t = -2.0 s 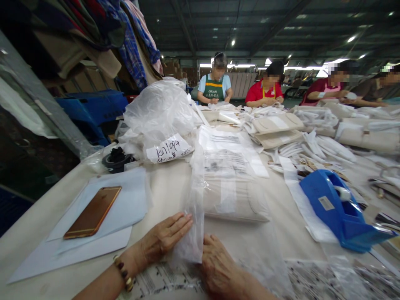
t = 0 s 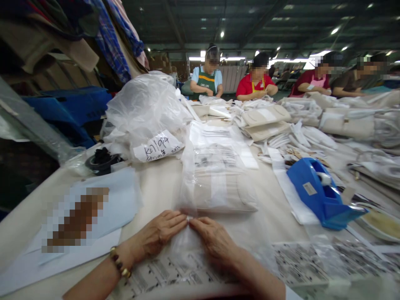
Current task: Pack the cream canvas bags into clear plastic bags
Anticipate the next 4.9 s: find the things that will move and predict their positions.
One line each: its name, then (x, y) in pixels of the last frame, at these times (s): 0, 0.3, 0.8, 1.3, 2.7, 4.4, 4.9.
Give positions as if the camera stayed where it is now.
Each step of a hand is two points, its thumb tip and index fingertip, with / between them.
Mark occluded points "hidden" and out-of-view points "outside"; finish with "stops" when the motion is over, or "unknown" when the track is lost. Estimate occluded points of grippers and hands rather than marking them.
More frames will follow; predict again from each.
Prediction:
cream canvas bag in clear plastic bag: (219, 190) (217, 188) (219, 189) (217, 188) (218, 198) (216, 188) (216, 190)
left hand: (172, 228)/(189, 224) (173, 229)/(190, 222) (168, 231)/(190, 221) (177, 226)/(190, 218) (182, 207)/(176, 212) (211, 205)/(214, 196) unknown
right hand: (203, 236)/(187, 228) (271, 238)/(251, 225) (251, 231)/(240, 222) (266, 225)/(246, 221) (247, 207)/(256, 219) (361, 194)/(350, 206) (385, 211)/(374, 217)

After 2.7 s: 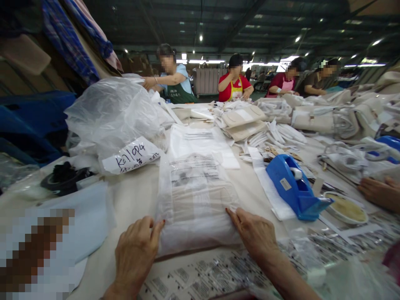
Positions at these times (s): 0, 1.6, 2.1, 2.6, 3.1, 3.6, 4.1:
cream canvas bag in clear plastic bag: (199, 207) (197, 195) (197, 198) (197, 201) stops
left hand: (160, 222)/(153, 229) (193, 214)/(195, 205) unknown
right hand: (229, 212)/(238, 223) (326, 185)/(319, 197) (345, 200)/(338, 206) (336, 228)/(335, 237) (236, 228)/(240, 236) (217, 204)/(224, 197) (215, 235)/(210, 212)

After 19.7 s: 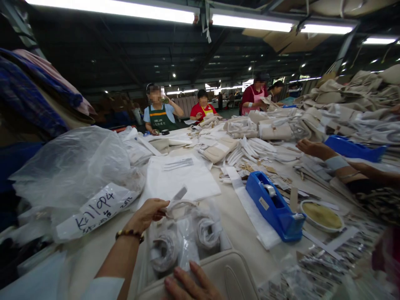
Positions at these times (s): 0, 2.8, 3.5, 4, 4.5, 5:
cream canvas bag with wrapped handles: (191, 271) hidden (208, 279) (209, 281) outside outside
small clear plastic bag: hidden hidden hidden outside (209, 268) (202, 249)

